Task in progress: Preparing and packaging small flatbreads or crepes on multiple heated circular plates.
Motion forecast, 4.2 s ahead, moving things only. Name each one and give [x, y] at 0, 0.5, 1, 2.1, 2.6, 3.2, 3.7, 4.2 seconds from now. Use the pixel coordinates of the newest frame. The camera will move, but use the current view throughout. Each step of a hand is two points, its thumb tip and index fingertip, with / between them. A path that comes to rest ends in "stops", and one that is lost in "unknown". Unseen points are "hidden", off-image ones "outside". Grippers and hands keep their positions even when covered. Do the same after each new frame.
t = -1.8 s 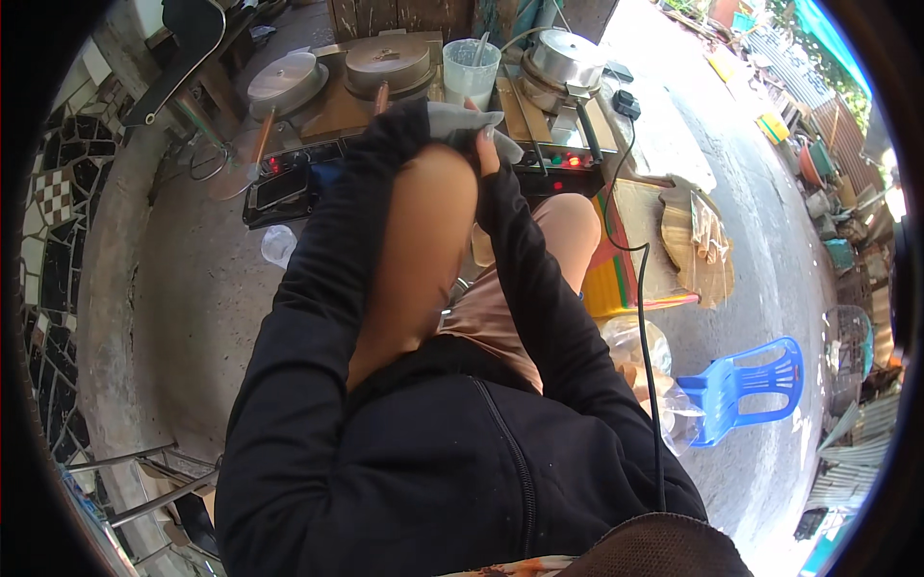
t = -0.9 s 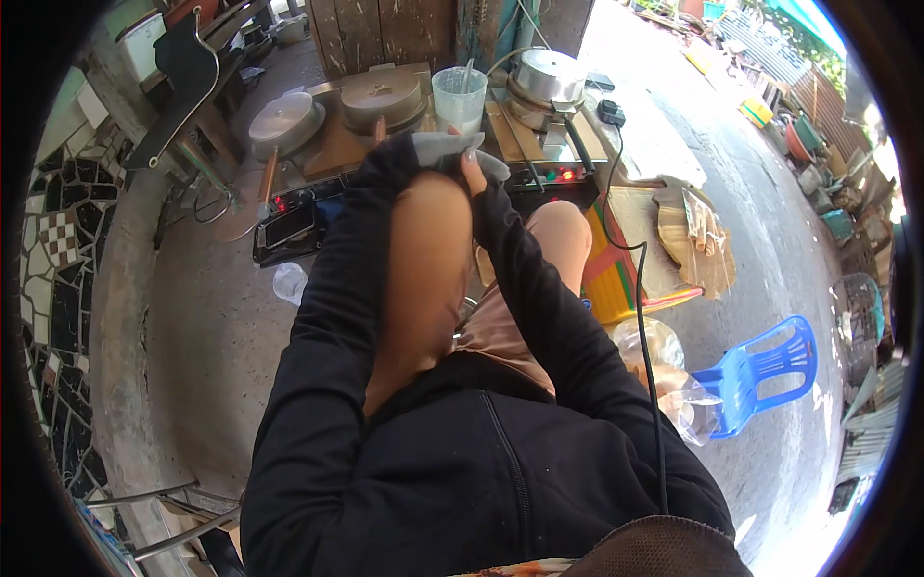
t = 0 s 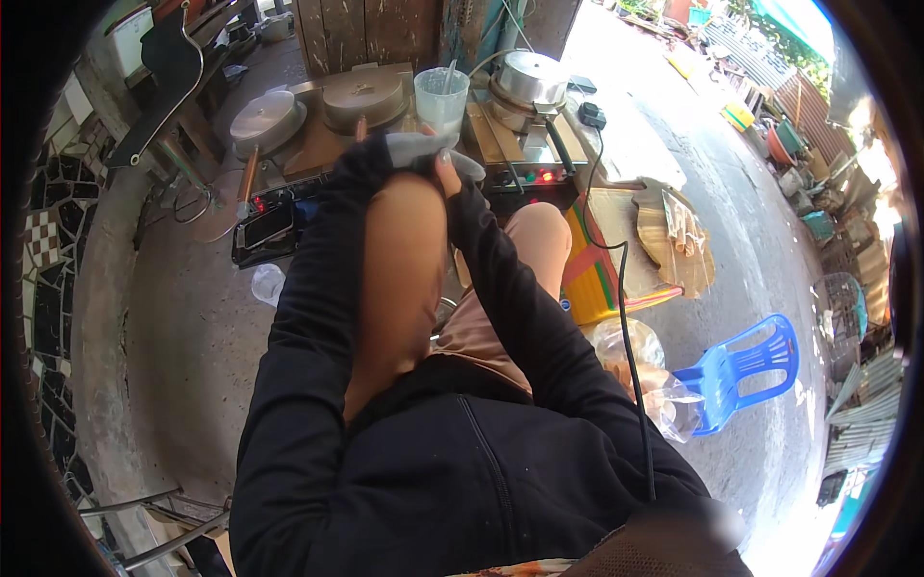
left hand: [358, 120]/[400, 133] [367, 113]/[415, 120] [367, 114]/[416, 127] [376, 114]/[413, 126] [376, 118]/[415, 130] [379, 110]/[418, 123] [374, 117]/[414, 132] [369, 117]/[408, 134]

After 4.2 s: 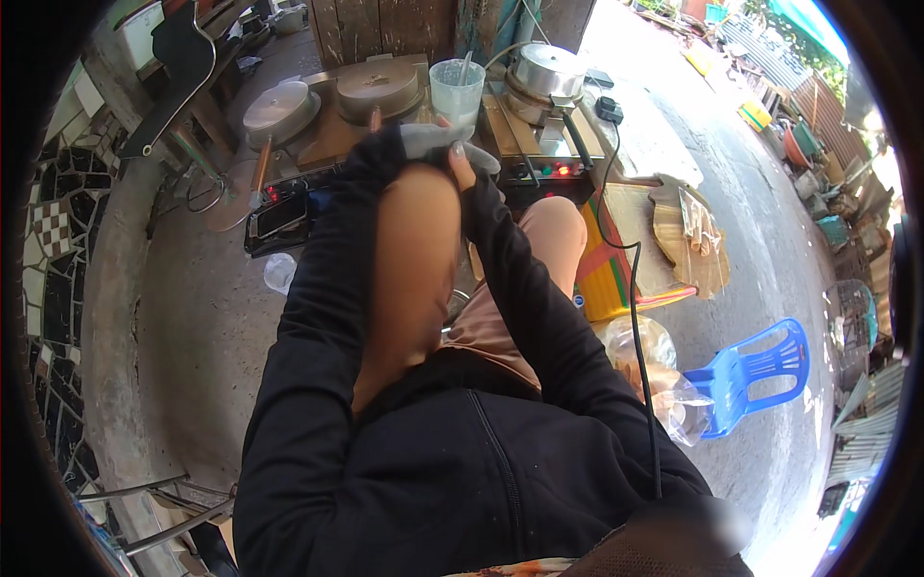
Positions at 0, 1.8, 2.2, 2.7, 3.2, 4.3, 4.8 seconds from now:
left hand: [382, 108]/[421, 126] [402, 113]/[426, 128] [378, 109]/[415, 125] unknown

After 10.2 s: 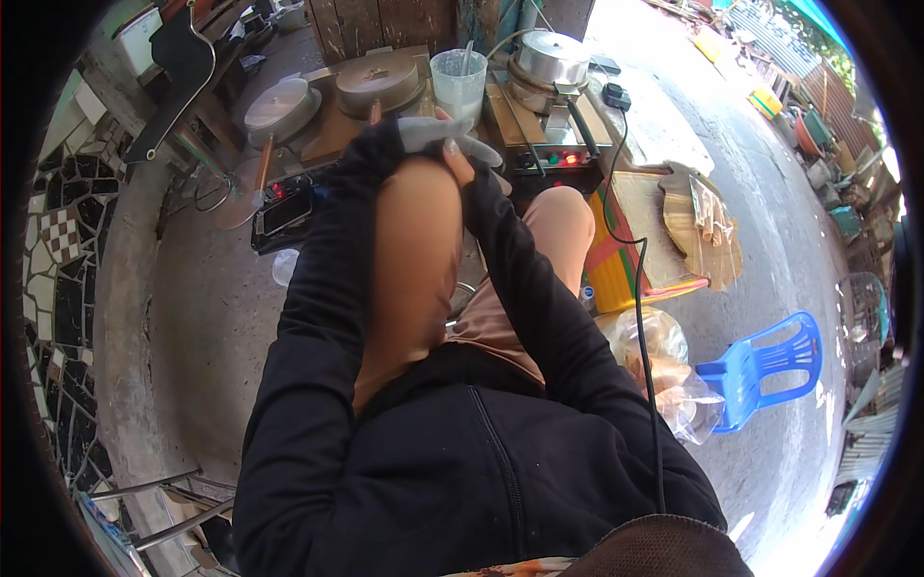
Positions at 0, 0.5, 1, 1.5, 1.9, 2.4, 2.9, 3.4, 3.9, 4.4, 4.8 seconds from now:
left hand: [377, 100]/[424, 112] [390, 106]/[427, 113] [393, 107]/[432, 101] [401, 104]/[433, 104] unknown

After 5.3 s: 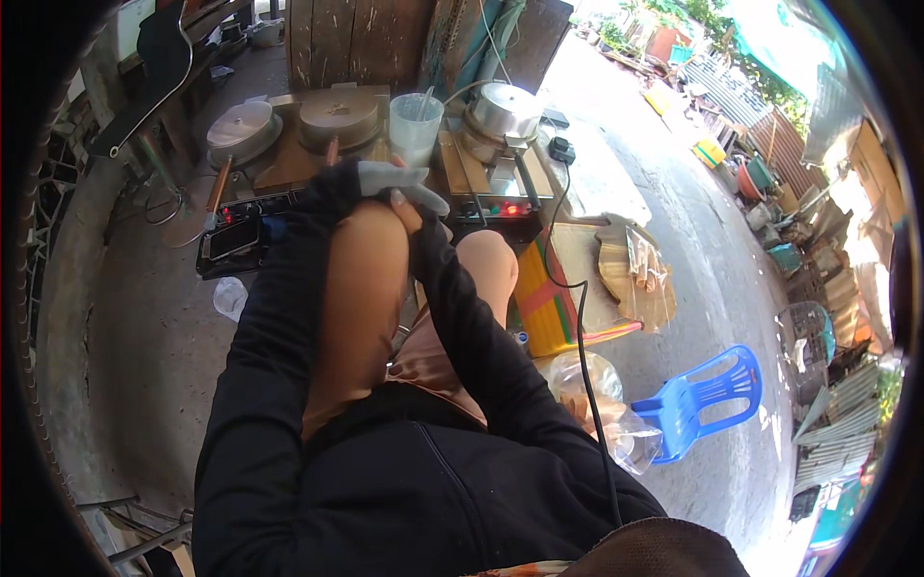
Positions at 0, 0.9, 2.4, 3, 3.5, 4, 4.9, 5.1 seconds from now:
left hand: [420, 165]/[434, 189] [417, 169]/[434, 194] [412, 175]/[429, 192] [417, 183]/[438, 204] [413, 189]/[434, 204] [406, 191]/[429, 198] stops

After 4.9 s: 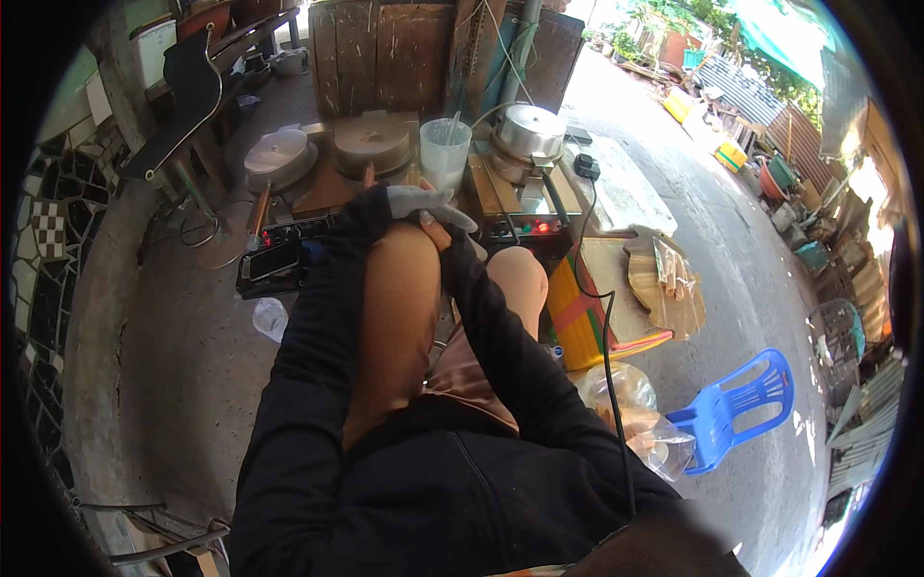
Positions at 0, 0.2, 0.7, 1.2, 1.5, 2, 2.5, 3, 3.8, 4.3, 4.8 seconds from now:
left hand: [444, 217]/[465, 210] [442, 217]/[462, 208] [439, 221]/[459, 205] [438, 223]/[457, 201] [439, 225]/[457, 199] [439, 226]/[455, 193] [425, 207]/[413, 180] [436, 201]/[434, 190] [443, 202]/[453, 198] [434, 204]/[443, 195] [430, 203]/[436, 191]

